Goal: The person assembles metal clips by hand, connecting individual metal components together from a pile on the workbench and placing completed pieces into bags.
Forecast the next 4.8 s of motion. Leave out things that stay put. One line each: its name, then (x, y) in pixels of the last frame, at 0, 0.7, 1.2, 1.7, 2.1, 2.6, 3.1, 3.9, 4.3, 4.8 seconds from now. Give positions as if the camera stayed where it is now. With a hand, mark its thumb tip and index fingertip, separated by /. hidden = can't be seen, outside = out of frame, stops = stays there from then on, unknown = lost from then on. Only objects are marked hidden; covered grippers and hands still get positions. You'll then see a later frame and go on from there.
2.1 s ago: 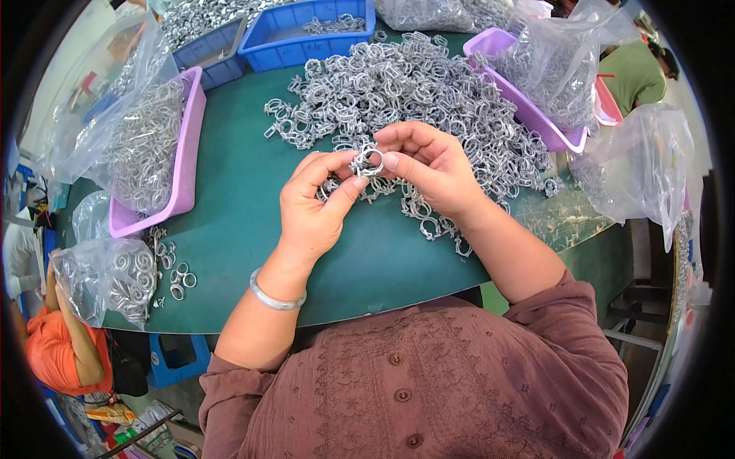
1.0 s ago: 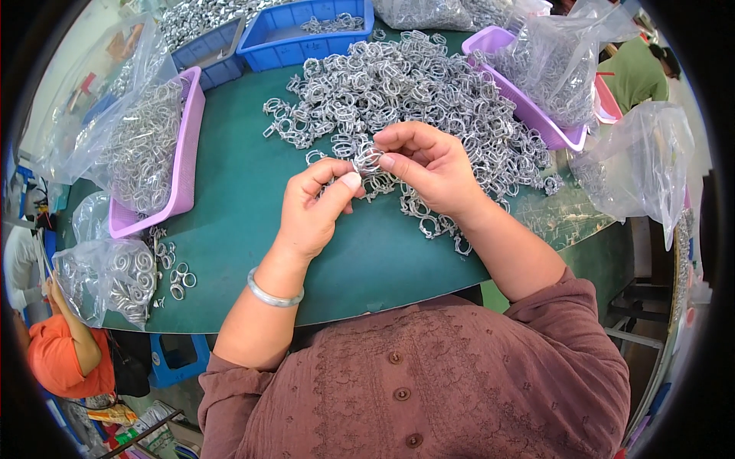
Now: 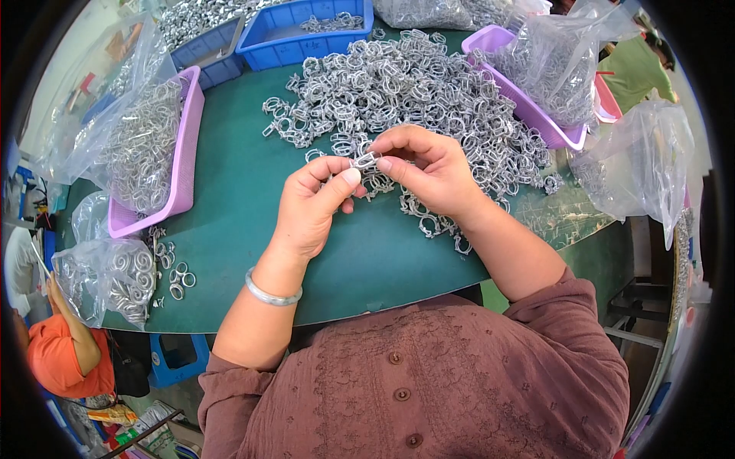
silver metal ring clip: (364, 162) (365, 159) (361, 157) (363, 163) (363, 162) (363, 162) (361, 162) (340, 165) hidden hidden
bunch of silver metal clips: hidden (325, 184) (338, 206) (343, 206) (342, 205) (342, 205) (341, 205) (330, 188) (274, 124) hidden
left hand: (349, 170)/(357, 169) (356, 180)/(351, 158) (349, 172)/(360, 159) (347, 173)/(365, 173) (342, 170)/(365, 177) (338, 164)/(364, 180) (332, 161)/(361, 182) (316, 144)/(350, 145) (260, 80)/(283, 79) (86, 75)/(80, 69)
right hand: (385, 165)/(375, 149) (384, 164)/(375, 133) (385, 163)/(376, 133) (388, 159)/(375, 147) (385, 160)/(373, 147) (382, 158)/(373, 147) (381, 158)/(374, 149) (384, 169)/(378, 160) (385, 164)/(380, 157) (381, 160)/(378, 153)

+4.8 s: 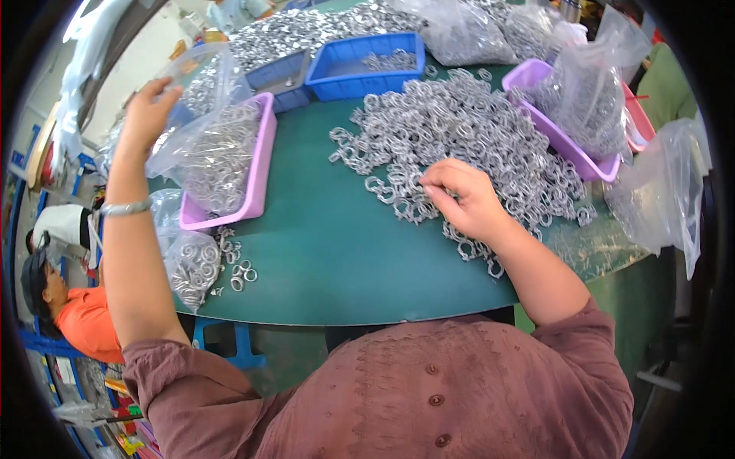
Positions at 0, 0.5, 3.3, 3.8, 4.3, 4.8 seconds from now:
silver metal ring clip: hidden hidden (416, 172) (408, 193) (405, 200) (406, 200)
left hand: (169, 90)/(160, 82) outside unknown
right hand: (426, 190)/(424, 184) (434, 188)/(416, 178) (428, 182)/(424, 167) (425, 203)/(420, 193) stops

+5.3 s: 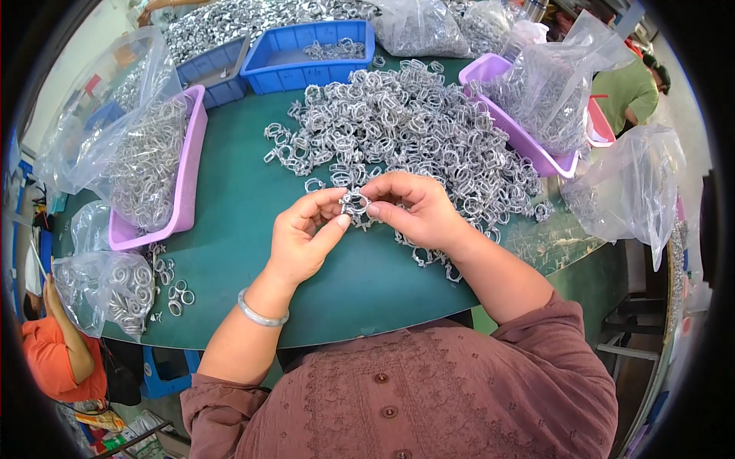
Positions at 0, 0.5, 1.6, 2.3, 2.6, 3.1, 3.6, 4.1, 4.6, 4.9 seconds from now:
silver metal ring clip: hidden hidden hidden (450, 180) (362, 202) (358, 215) stops
left hand: (345, 219)/(345, 190) (339, 219)/(341, 195) (331, 211)/(332, 193) (337, 218)/(341, 201) (352, 226)/(350, 192) (349, 229)/(352, 202) (340, 218)/(351, 213) (340, 217)/(348, 206) (349, 227)/(353, 200) (349, 227)/(343, 185)
right hand: (372, 209)/(364, 195) (371, 214)/(363, 201) (599, 179)/(606, 164) (461, 189)/(464, 183) (388, 219)/(386, 204) (374, 228)/(363, 183) (374, 229)/(361, 189) (374, 219)/(370, 202) (377, 217)/(375, 206) (378, 219)/(373, 197)

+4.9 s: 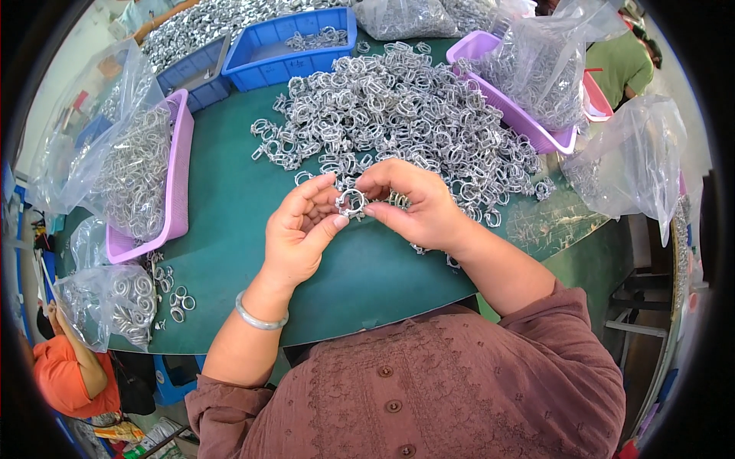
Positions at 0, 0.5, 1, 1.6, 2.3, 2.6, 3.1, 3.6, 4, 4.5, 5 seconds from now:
silver metal ring clip: (350, 203) (350, 202) (336, 190) (308, 189) (328, 228) (336, 238) (336, 231) hidden hidden hidden hidden
silver metal ring clip: hidden hidden hidden hidden (355, 189) (348, 207) (349, 204) (352, 197) (352, 200) (352, 201) (349, 206)
left hand: (342, 218)/(333, 176) (342, 220)/(332, 175) (326, 206)/(333, 175) (290, 179)/(306, 193) (332, 205)/(342, 196) (342, 212)/(348, 209) (344, 202)/(344, 214) (347, 207)/(348, 209) (345, 211)/(345, 211) (339, 207)/(343, 212) (342, 215)/(341, 211)
right hand: (371, 209)/(364, 186) (371, 208)/(360, 177) (377, 197)/(365, 171) (379, 198)/(376, 189) (371, 199)/(372, 185) (364, 216)/(361, 204) (363, 214)/(351, 194) (362, 209)/(354, 187) (363, 208)/(358, 189) stops

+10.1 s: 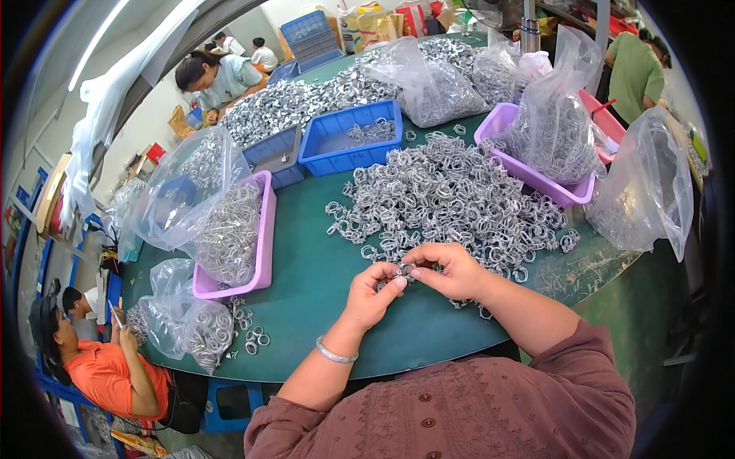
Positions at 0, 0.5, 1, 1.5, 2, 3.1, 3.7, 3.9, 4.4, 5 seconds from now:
silver metal ring clip: hidden hidden hidden hidden (388, 295) (387, 292) (388, 292) (389, 294) (388, 295) (377, 285)
left hand: (402, 279)/(403, 274) (399, 277)/(403, 275) (397, 277)/(402, 274) (393, 271)/(400, 271) (396, 275)/(398, 271) (387, 270)/(399, 259) (388, 270)/(400, 261) (390, 271)/(399, 263) (395, 274)/(399, 261) (400, 277)/(396, 253)

